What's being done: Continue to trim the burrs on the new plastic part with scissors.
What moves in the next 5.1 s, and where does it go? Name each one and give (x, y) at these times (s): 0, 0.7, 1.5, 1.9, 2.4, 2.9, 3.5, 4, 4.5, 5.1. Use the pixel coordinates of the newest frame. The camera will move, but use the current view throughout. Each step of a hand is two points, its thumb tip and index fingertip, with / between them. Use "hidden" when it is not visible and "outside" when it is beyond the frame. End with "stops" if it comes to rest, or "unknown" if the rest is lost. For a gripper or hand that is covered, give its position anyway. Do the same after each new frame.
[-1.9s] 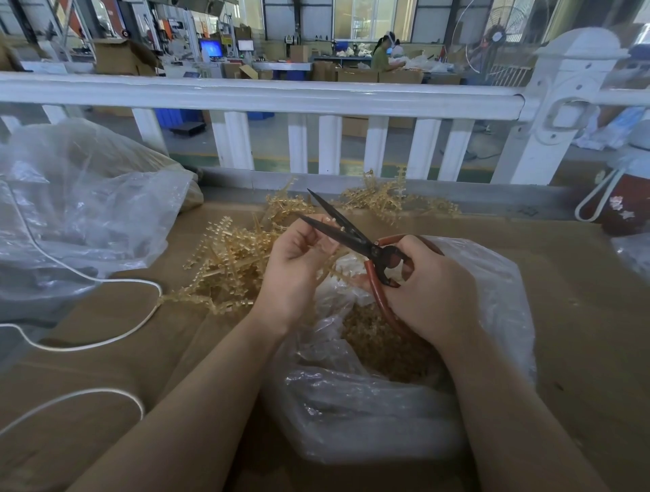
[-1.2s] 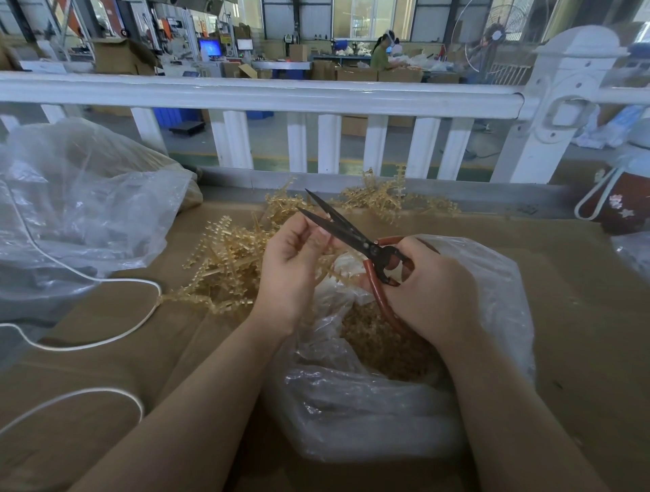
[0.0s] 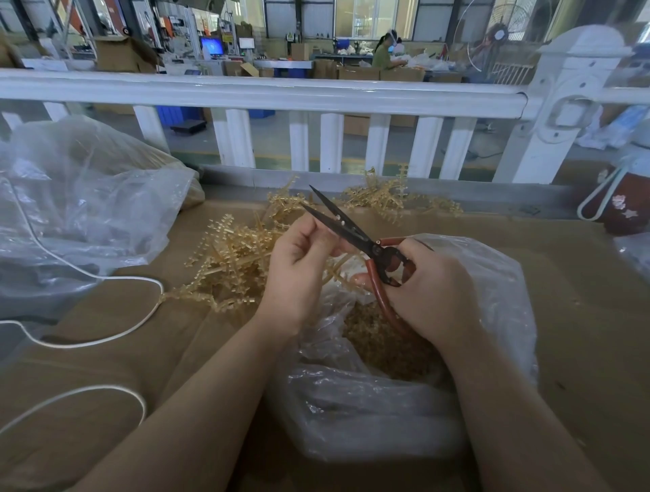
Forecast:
red-handled scissors: (375, 251) (374, 248) (373, 246) (379, 240) (417, 221) (427, 217) (422, 218) (414, 220) (402, 224) (392, 228)
translucent amber branched plastic part: (336, 252) (340, 253) (342, 254) (351, 252) (370, 247) (368, 244) (361, 246) (362, 241) (348, 227) (335, 218)
left hand: (331, 228)/(347, 235) (332, 226)/(354, 232) (333, 225)/(347, 239) (341, 227)/(352, 233) (376, 263)/(332, 225) (355, 251)/(328, 218) (376, 272)/(370, 267) (369, 255)/(367, 256) (356, 242)/(350, 244) (364, 248)/(358, 246)
right hand: (366, 266)/(374, 250) (362, 271)/(372, 248) (355, 272)/(374, 263) (356, 264)/(366, 266) (385, 244)/(382, 255) (397, 239)/(398, 247) (388, 239)/(391, 247) (386, 243)/(388, 246) (372, 249)/(377, 248) (361, 252)/(374, 246)

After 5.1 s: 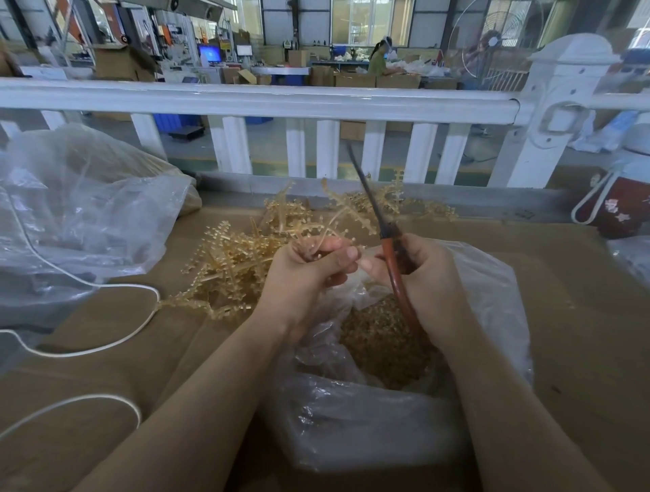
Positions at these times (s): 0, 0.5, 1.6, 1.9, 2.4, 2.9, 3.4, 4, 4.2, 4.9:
red-handled scissors: (387, 234) (372, 256) (372, 257) (372, 257) (370, 256) (371, 257) (370, 257) (373, 250) stops
translucent amber branched plastic part: (330, 224) (301, 213) (301, 214) (302, 214) (301, 214) (304, 218) (305, 220) (333, 246) (339, 240) (335, 226)
left hand: (359, 255)/(353, 253) (329, 242)/(334, 242) (337, 238)/(334, 244) (336, 240)/(334, 243) (333, 241)/(335, 244) (330, 249)/(336, 245) (331, 252)/(336, 246) (360, 269)/(356, 266) (359, 270)/(354, 264) (341, 239)/(343, 244)
right hand: (357, 258)/(369, 252) (351, 282)/(374, 260) (350, 277)/(371, 262) (348, 277)/(369, 262) (350, 282)/(364, 257) (348, 276)/(368, 259) (348, 281)/(366, 262) (356, 268)/(367, 274) (356, 268)/(364, 271) (348, 271)/(370, 266)

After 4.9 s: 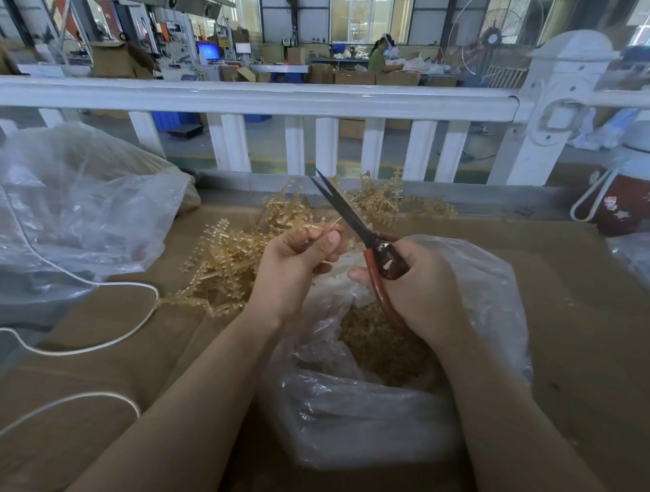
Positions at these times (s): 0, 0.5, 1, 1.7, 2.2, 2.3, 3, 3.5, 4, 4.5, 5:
red-handled scissors: (372, 244) (371, 251) (367, 251) (369, 253) (369, 252) (370, 252) (379, 241) (378, 237) (382, 237) (364, 256) (367, 254)
translucent amber branched plastic part: (333, 223) (314, 220) (306, 218) (306, 217) (308, 218) (308, 218) (334, 229) (345, 239) (333, 228) (326, 238) (332, 238)
left hand: (339, 236)/(342, 241) (327, 234)/(334, 240) (318, 235)/(328, 240) (316, 236)/(325, 240) (321, 231)/(325, 246) (321, 232)/(325, 246) (329, 240)/(333, 249) (352, 252)/(348, 254) (329, 231)/(326, 234) (317, 239)/(316, 246) (333, 237)/(328, 242)
right hand: (346, 269)/(368, 263) (346, 276)/(377, 260) (347, 275)/(378, 266) (348, 274)/(376, 265) (353, 269)/(379, 270) (352, 270)/(381, 270) (359, 257)/(374, 261) (360, 263)/(366, 265) (359, 255)/(369, 260) (344, 276)/(369, 266) (348, 276)/(379, 276)

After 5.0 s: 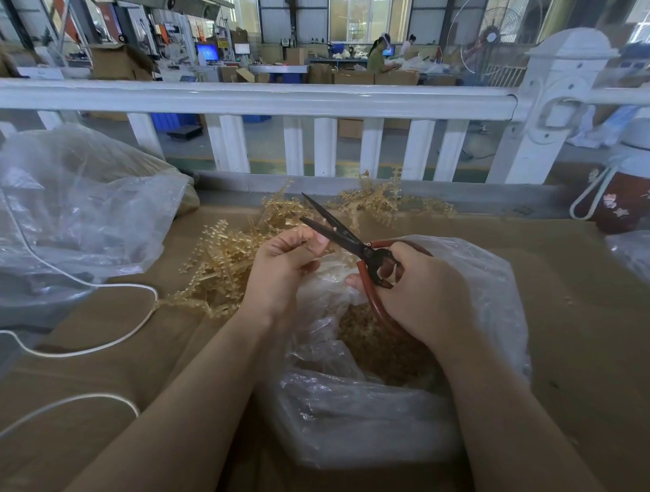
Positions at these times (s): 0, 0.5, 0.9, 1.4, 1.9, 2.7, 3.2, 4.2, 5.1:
red-handled scissors: (366, 254) (367, 253) (368, 253) (367, 254) (378, 239) (384, 231) (379, 237) (363, 256) (370, 245)
translucent amber branched plastic part: (330, 238) (333, 238) (338, 239) (338, 241) (343, 240) (348, 229) (330, 240) stops
left hand: (331, 237)/(327, 242) (329, 235)/(323, 244) (335, 237)/(331, 243) (334, 235)/(331, 246) (332, 238)/(333, 242) (344, 243)/(339, 235) (303, 229)/(308, 225) (311, 235)/(307, 227) (319, 235)/(309, 225)
right hand: (346, 275)/(378, 275) (347, 275)/(377, 273) (350, 272)/(382, 275) (350, 274)/(372, 269) (357, 256)/(373, 267) (359, 256)/(365, 260) (355, 254)/(369, 261) (343, 276)/(367, 268) (347, 268)/(365, 269)

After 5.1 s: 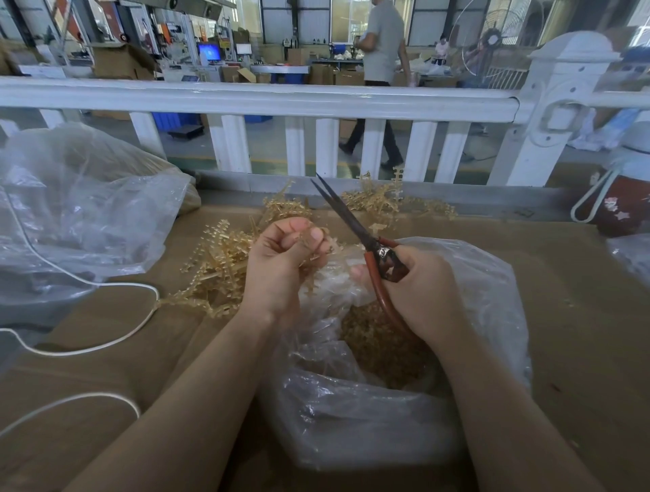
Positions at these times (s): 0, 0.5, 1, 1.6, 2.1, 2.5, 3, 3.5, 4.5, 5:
red-handled scissors: (372, 246) (366, 248) (404, 225) (404, 224) (374, 244) (369, 254) (368, 255) (368, 257) (371, 254) (374, 243)
translucent amber branched plastic part: (334, 246) (347, 249) (366, 232) (360, 229) (320, 221) (313, 224) (315, 222) (316, 223) (325, 228) (335, 236)
left hand: (322, 236)/(312, 226) (336, 244)/(325, 236) (359, 259)/(359, 266) (342, 242)/(358, 248) (327, 237)/(331, 225) (325, 236)/(325, 230) (320, 235)/(319, 229) (319, 235)/(321, 230) (329, 244)/(331, 243) (340, 247)/(340, 242)
right hand: (349, 269)/(367, 270) (351, 269)/(359, 273) (377, 245)/(381, 252) (377, 239)/(384, 247) (349, 269)/(371, 263) (345, 277)/(373, 261) (347, 275)/(373, 267) (349, 277)/(371, 270) (352, 275)/(381, 276) (352, 263)/(372, 272)

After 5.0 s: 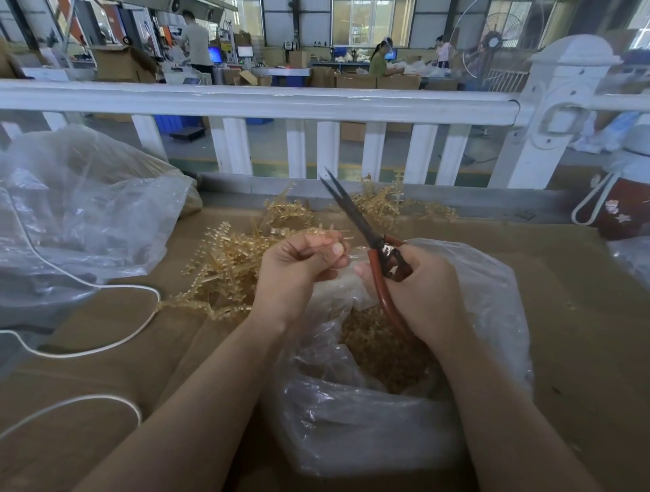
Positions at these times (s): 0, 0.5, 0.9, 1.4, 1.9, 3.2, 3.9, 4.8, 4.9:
translucent amber branched plastic part: (337, 237) (353, 249) (333, 231) (321, 220) (320, 217) (321, 219) (345, 249) (356, 249) (356, 248)
left hand: (342, 249)/(342, 244) (360, 260)/(357, 261) (342, 242)/(343, 255) (327, 240)/(332, 253) (328, 236)/(332, 250) (332, 238)/(335, 250) (357, 254)/(353, 265) (357, 255)/(365, 254) (353, 253)/(362, 249)
right hand: (354, 265)/(374, 274) (363, 263)/(367, 265) (355, 264)/(374, 258) (348, 280)/(377, 264) (351, 277)/(376, 270) (355, 275)/(379, 271) (353, 269)/(364, 277) (366, 263)/(367, 253) (366, 261)/(368, 252)

